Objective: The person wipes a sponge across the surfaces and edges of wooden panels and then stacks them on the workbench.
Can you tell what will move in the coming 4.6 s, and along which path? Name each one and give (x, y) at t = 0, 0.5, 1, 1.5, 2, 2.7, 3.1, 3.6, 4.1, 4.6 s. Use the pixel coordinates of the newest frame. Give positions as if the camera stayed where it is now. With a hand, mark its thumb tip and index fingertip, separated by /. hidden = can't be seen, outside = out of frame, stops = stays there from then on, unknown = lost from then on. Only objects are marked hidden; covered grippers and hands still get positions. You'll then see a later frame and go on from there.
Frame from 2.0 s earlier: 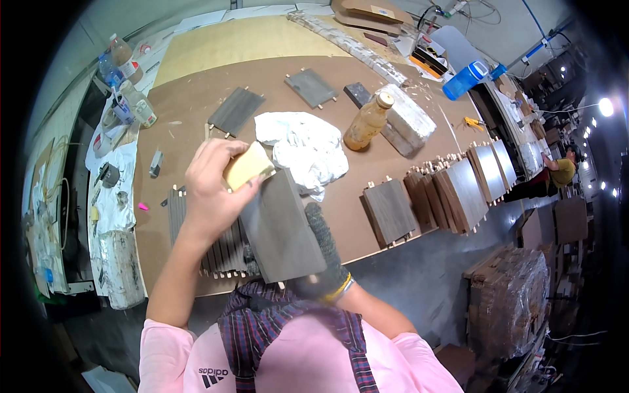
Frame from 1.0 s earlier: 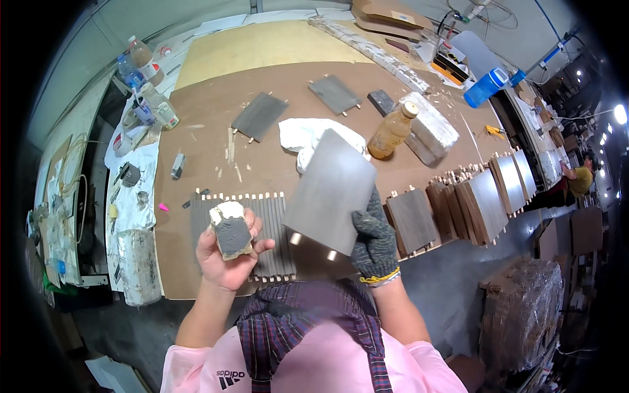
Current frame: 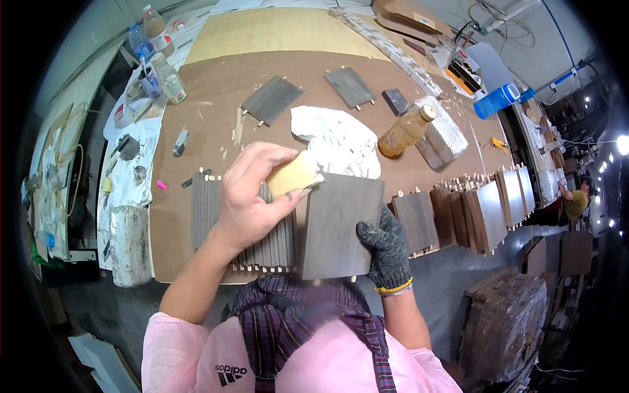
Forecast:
yellow sanding sponge: (294, 175) (292, 212) (293, 244) (297, 249) (291, 204) (269, 176) (284, 209) (302, 210) (300, 185) (374, 233)
grey wooden panel with dowels: (341, 227) (347, 223) (356, 209) (360, 199) (342, 224) (341, 229) (388, 223) (346, 239) (334, 234) (351, 196)
left hand: (296, 192)/(291, 160) (293, 225)/(293, 194) (294, 255)/(295, 227) (295, 263)/(298, 237) (289, 215)/(283, 184) (272, 190)/(265, 162) (273, 205)/(280, 189) (291, 205)/(307, 195) (300, 192)/(301, 171) (372, 242)/(369, 209)
right hand: (360, 224)/(356, 198) (366, 218)/(360, 194) (375, 206)/(370, 185) (380, 201)/(378, 179) (363, 221)/(359, 197) (362, 223)/(357, 202) (385, 208)/(351, 198) (326, 234)/(314, 212) (332, 240)/(334, 219) (334, 243)/(344, 225)

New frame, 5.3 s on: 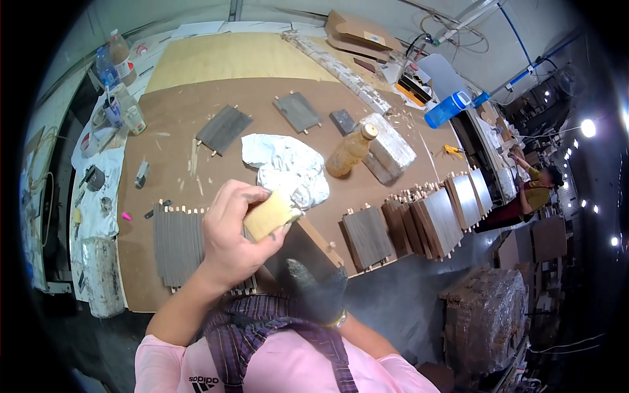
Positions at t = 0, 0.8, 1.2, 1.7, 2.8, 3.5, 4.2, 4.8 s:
yellow sanding sponge: (270, 215) (261, 271) (266, 263) (304, 280) (273, 251) (287, 264) (335, 277) (298, 188)
grey wooden panel with dowels: (300, 253) (322, 245) (326, 230) (317, 222) (322, 222) (331, 227) (309, 232) (306, 263)
left hand: (270, 217)/(257, 192) (256, 284)/(264, 254) (264, 275)/(268, 246) (292, 290)/(305, 271) (257, 262)/(271, 240) (270, 272)/(288, 239) (333, 288)/(340, 258) (298, 197)/(294, 172)
right hand: (285, 269)/(297, 253) (334, 245)/(323, 219) (341, 230)/(330, 204) (341, 215)/(329, 206) (339, 216)/(332, 204) (327, 218)/(308, 211) (293, 250)/(279, 241) (289, 256)/(276, 244)

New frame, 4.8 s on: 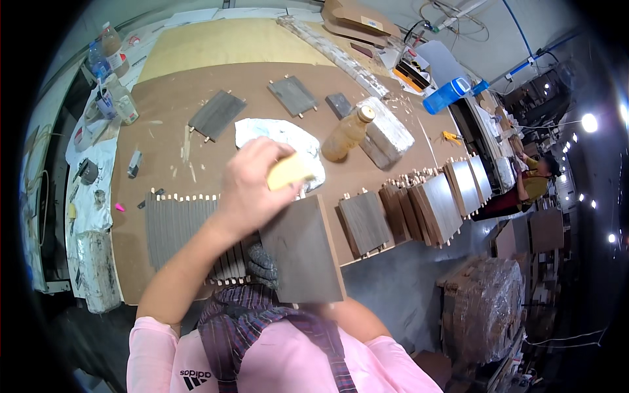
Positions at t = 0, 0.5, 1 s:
yellow sanding sponge: (291, 171) (295, 235) (293, 263)
grey wooden panel with dowels: (302, 250) (305, 210) (310, 211)
left hand: (292, 180)/(287, 155) (288, 233)/(294, 215) (284, 264)/(300, 247)
right hand: (284, 243)/(271, 230) (288, 227)/(273, 214) (299, 253)/(298, 234)

